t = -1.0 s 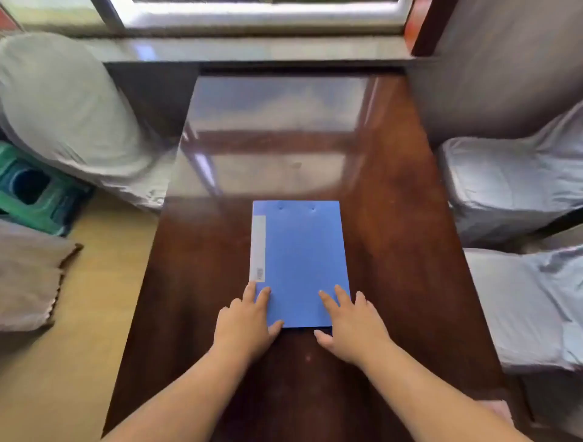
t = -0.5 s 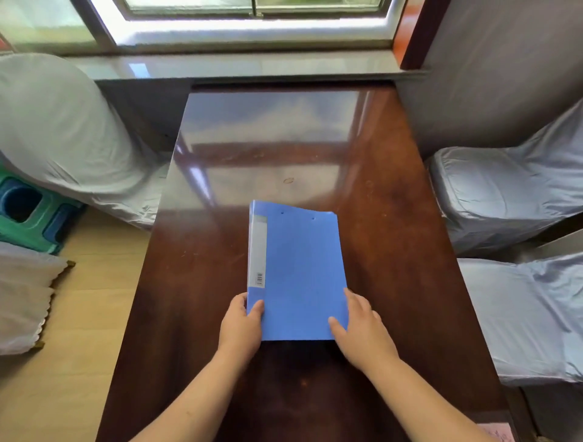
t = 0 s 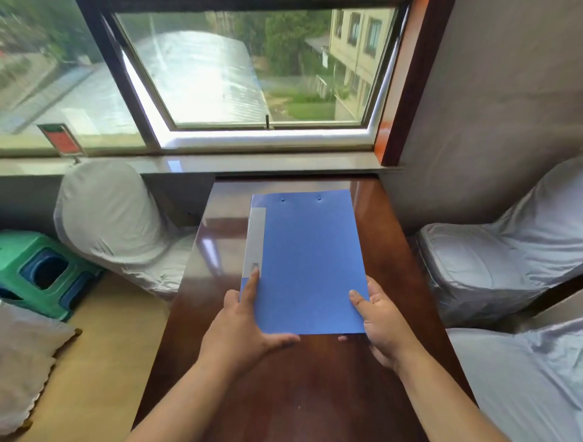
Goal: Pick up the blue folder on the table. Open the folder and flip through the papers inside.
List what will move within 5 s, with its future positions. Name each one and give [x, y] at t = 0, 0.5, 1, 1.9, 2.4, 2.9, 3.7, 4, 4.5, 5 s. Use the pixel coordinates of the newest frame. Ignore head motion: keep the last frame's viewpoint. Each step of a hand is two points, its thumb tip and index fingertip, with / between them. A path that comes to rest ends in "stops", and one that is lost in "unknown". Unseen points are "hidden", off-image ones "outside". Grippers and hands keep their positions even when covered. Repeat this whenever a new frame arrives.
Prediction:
blue folder: [305, 262] [318, 237] [256, 216] [230, 214] [250, 215] [254, 215] [249, 206] [262, 205] [249, 207] [246, 201]
orange-bordered menu sheet: hidden hidden [339, 219] [314, 211] [256, 188] [214, 193] [200, 182] [156, 265] [144, 275] [134, 281]
orange-bordered menu sheet: hidden hidden hidden hidden [342, 212] [332, 210] [312, 157] [216, 188] [203, 193] [192, 192]
white sheet with drink pictures on one side: hidden hidden hidden hidden hidden hidden [353, 228] [343, 197] [333, 193] [329, 185]
left hand: [299, 341]/[257, 265] [287, 324]/[245, 250] [218, 276]/[235, 311] [330, 296]/[308, 269] [227, 251]/[232, 263] [238, 271]/[228, 286] [260, 241]/[266, 255] [191, 256]/[206, 262] [313, 278]/[292, 262] [315, 269]/[307, 279]
right hand: [351, 292]/[344, 277] [367, 263]/[352, 256] [394, 258]/[380, 249] [369, 256]/[349, 249] [400, 250]/[378, 244] [396, 249]/[379, 243] [397, 239]/[369, 234] [406, 239]/[382, 229] [395, 237]/[372, 229] [399, 234]/[372, 224]

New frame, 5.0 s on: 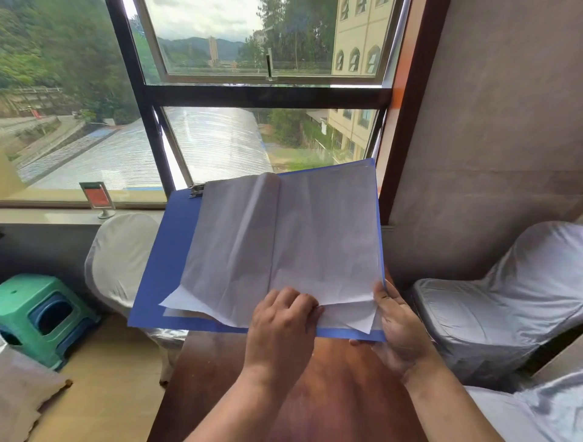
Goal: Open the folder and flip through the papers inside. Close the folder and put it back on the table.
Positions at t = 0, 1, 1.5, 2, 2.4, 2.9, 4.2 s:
blue folder: [266, 255] [278, 251] [275, 251] [270, 252] [305, 254] [309, 252] outside
orange-bordered menu sheet: [230, 248] [195, 286] hidden hidden hidden hidden hidden
white sheet with drink pictures on one side: [326, 246] [248, 245] [242, 244] [237, 245] [281, 210] hidden hidden
left hand: [316, 305]/[310, 313] [240, 291]/[227, 313] [227, 307]/[221, 314] [221, 308]/[217, 317] [279, 312]/[263, 282] [262, 302]/[257, 294] outside
right hand: [376, 282]/[358, 274] [387, 280]/[367, 271] [389, 280]/[368, 272] [384, 279]/[365, 273] [372, 283]/[355, 277] [373, 274]/[351, 270] outside

